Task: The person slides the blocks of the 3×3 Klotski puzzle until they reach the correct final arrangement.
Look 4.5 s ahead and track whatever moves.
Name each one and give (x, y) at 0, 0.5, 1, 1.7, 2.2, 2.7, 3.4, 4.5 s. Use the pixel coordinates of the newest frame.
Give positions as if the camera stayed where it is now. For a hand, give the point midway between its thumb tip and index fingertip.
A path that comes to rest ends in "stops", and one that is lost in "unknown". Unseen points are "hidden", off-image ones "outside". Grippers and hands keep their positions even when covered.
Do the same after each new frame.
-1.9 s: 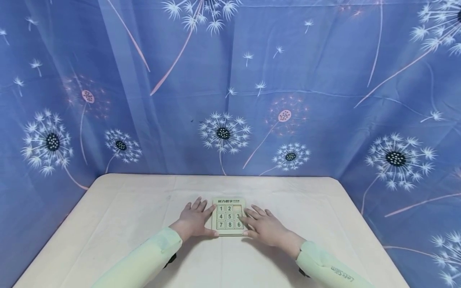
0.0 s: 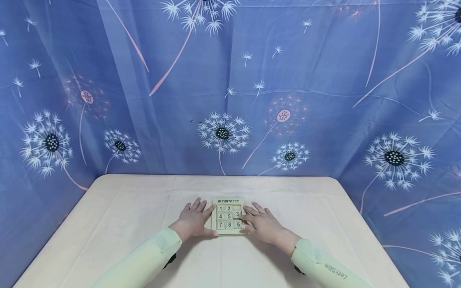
right hand: (243, 221) (242, 220) (243, 218) (243, 217) (243, 217) (245, 229) (244, 236) (243, 229)

